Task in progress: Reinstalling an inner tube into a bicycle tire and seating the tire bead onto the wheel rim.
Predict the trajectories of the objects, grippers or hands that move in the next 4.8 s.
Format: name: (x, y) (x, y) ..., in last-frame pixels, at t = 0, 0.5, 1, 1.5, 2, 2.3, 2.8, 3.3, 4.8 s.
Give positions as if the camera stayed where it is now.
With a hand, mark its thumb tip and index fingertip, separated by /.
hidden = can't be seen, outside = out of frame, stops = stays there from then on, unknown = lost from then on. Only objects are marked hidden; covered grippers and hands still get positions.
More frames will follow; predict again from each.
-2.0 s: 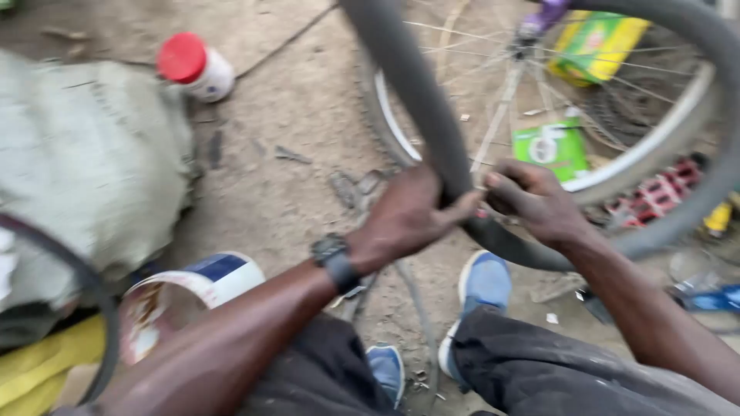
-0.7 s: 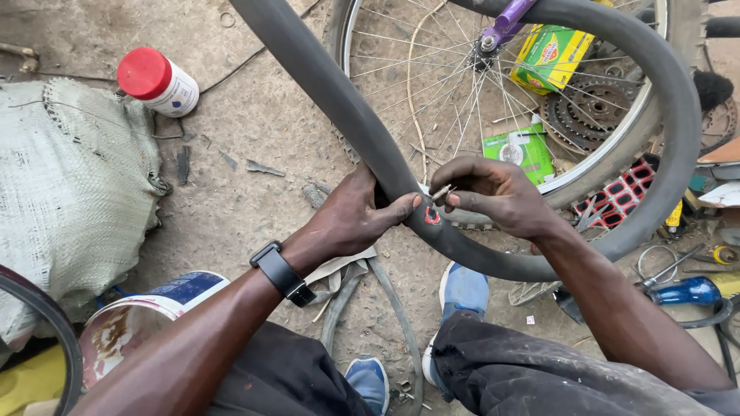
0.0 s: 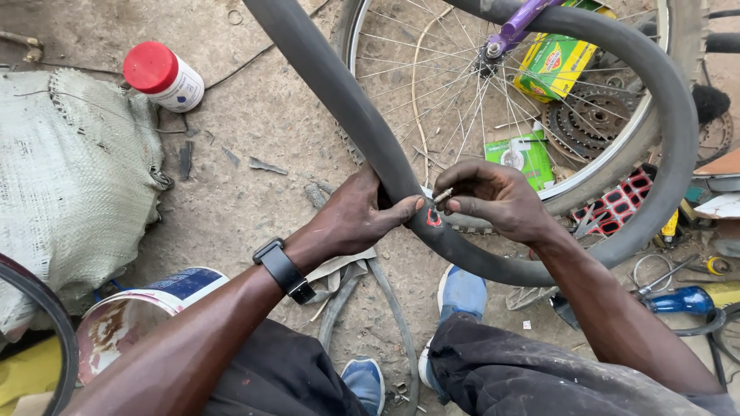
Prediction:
black rubber inner tube: (430, 222) (421, 227) (417, 223) (419, 225) (410, 206) (400, 220) (395, 240) (400, 251) (452, 239)
spoked bicycle wheel with knobby tire: (490, 64) (490, 64) (490, 64) (490, 64) (490, 64) (490, 64) (503, 83) (501, 84) (491, 86)
small metal valve piece: (443, 195) (439, 198) (440, 193) (447, 181) hidden hidden hidden hidden hidden
left hand: (422, 200)/(404, 184) (416, 206)/(398, 188) (411, 202)/(394, 185) (411, 201)/(397, 186) (397, 180)/(386, 174) (378, 200)/(368, 212) (380, 225)/(362, 240) (372, 254)/(355, 267) (405, 208)/(404, 185)
right hand: (448, 202)/(440, 181) (447, 200)/(438, 190) (449, 193)/(439, 185) (459, 167)/(449, 174) (397, 293)/(398, 301) (405, 258)/(411, 258) (445, 222)/(447, 191) (445, 244)/(442, 216) (445, 202)/(443, 187)

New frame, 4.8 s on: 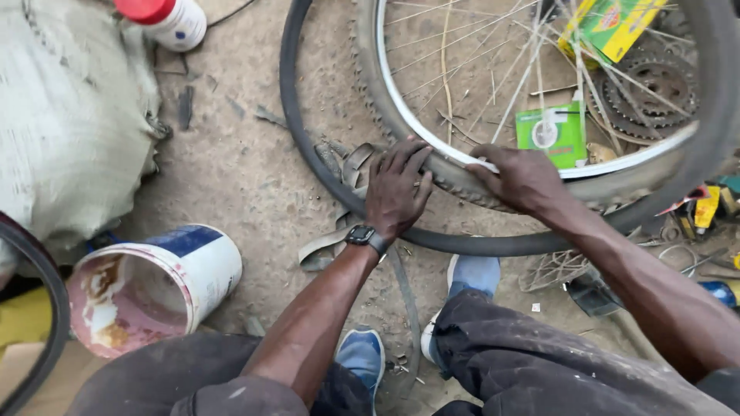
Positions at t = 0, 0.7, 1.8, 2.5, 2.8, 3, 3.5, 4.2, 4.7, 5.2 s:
spoked bicycle wheel with knobby tire: (543, 40) (538, 108) (525, 107) (565, 105) (561, 108) (553, 110) (551, 111) (518, 101) (519, 70) (561, 51)
left hand: (430, 177)/(430, 151) (467, 133)/(428, 124) (471, 127)/(433, 113) (476, 130)/(413, 125) (476, 126)/(414, 124) (477, 124)/(415, 122) (481, 133)/(416, 122) (507, 118)/(498, 117) (549, 130)/(539, 114) (550, 131)/(548, 117)
right hand: (474, 173)/(472, 156) (559, 103)/(558, 103) (542, 146)/(542, 111) (635, 137)/(639, 137) (650, 131)/(647, 112) (647, 128)/(649, 119) (602, 190)/(666, 137) (620, 187)/(679, 144) outside (588, 220)/(588, 219)

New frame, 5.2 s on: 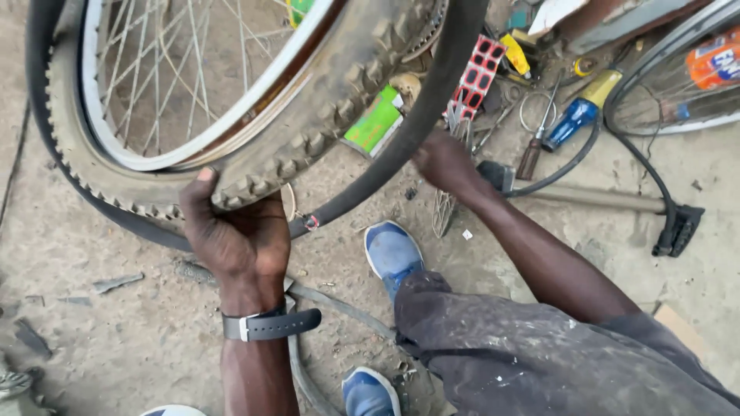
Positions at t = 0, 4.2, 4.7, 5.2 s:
spoked bicycle wheel with knobby tire: (214, 69) (219, 137) (211, 117) (223, 93)
brown-handled screwdriver: (538, 136) (518, 146) (498, 191) (465, 266)
left hand: (214, 173)/(211, 157) (229, 181)/(231, 176) (225, 182)/(225, 177) (238, 182)/(238, 187)
right hand: (416, 147)/(417, 146) (615, 244)/(593, 212) unknown

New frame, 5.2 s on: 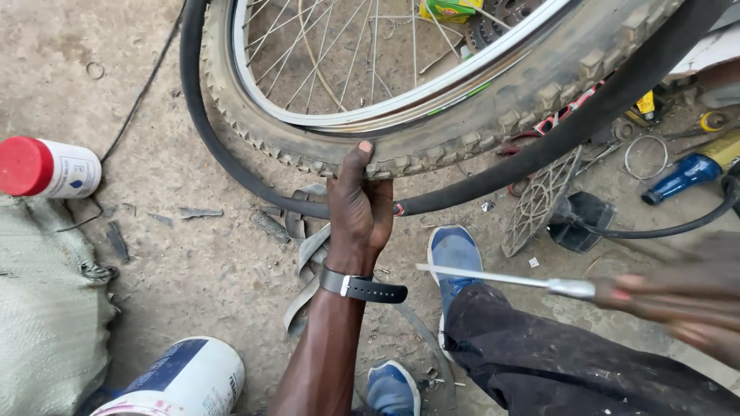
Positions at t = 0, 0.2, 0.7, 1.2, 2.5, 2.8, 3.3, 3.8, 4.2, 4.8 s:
black rubber inner tube: (402, 208) (402, 208) (402, 208) (402, 208) (413, 231) (402, 239) (390, 249) (391, 233) (382, 230) (391, 226)
spoked bicycle wheel with knobby tire: (387, 58) (389, 58) (389, 43) (384, 61) (411, 79) (414, 76) (408, 55) (407, 27) (407, 20) (402, 6)
brown-handled screwdriver: (572, 288) (512, 265) stops
left hand: (369, 145)/(367, 150) (371, 145)/(365, 153) (370, 150)/(373, 151) (377, 160)/(372, 170) (373, 173)/(375, 165) (383, 191)/(380, 184) (392, 194)/(380, 223) (376, 198)/(335, 214) (356, 199)/(358, 160) (352, 217)/(356, 164)
right hand: (654, 329)/(617, 272) (539, 285)/(504, 259) (417, 155)/(403, 98) (437, 141)/(411, 104) (426, 236)/(422, 223) (434, 253)/(422, 227) (433, 237)/(428, 229) (436, 231)/(433, 217) (429, 233)/(430, 214) (433, 225)/(438, 201)

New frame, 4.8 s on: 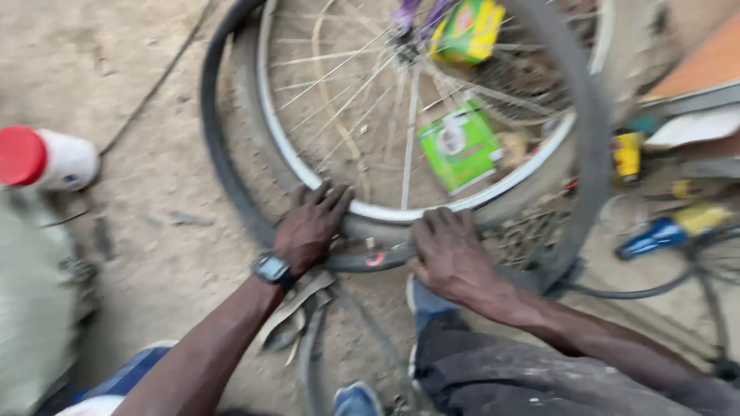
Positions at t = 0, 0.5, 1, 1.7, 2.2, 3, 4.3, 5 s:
black rubber inner tube: (376, 260) (383, 226) (406, 198) (358, 176) (367, 173) (410, 188) (397, 231) (399, 232)
spoked bicycle wheel with knobby tire: (410, 58) (409, 40) (416, 51) (400, 58) (412, 66) (418, 93) (414, 99) (411, 103)
left hand: (340, 243)/(350, 193) (339, 230)/(354, 188) (364, 230)/(369, 225) (341, 252)/(340, 219) (334, 219)/(331, 199) (371, 221)/(374, 218) (381, 234)/(383, 231) (374, 234)/(385, 225)
right hand: (415, 264)/(423, 242) (414, 201)/(418, 192) (430, 180)/(433, 162) (398, 214)/(410, 201) (413, 198)/(403, 180) (468, 187)/(459, 182) (409, 246)/(418, 236) (404, 237)/(412, 233)

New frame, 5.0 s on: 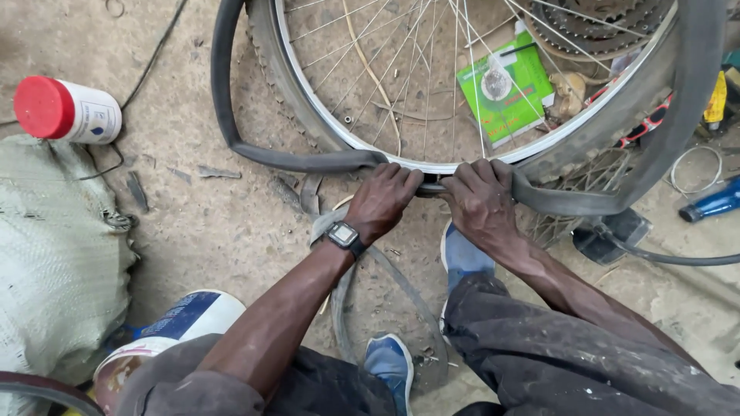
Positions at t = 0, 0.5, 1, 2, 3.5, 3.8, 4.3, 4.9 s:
black rubber inner tube: (430, 187) (426, 180) (440, 174) (467, 178) (443, 173) (449, 177) (446, 184) (427, 180)
spoked bicycle wheel with knobby tire: (451, 35) (451, 14) (451, 10) outside outside outside (459, 15) (451, 11)
left hand: (403, 189)/(415, 179) (411, 196)/(414, 161) (425, 196)/(421, 164) (439, 152)/(437, 156) (447, 142)/(433, 152) (438, 148)/(437, 153) (414, 162)/(421, 146) (443, 190)/(436, 196)
right hand: (436, 192)/(446, 189) (433, 187)/(444, 184) (447, 178)/(465, 166) (445, 258)/(446, 256) (507, 182)/(508, 186) (487, 227)/(490, 219) (447, 158)/(441, 147) (425, 164)/(425, 156)

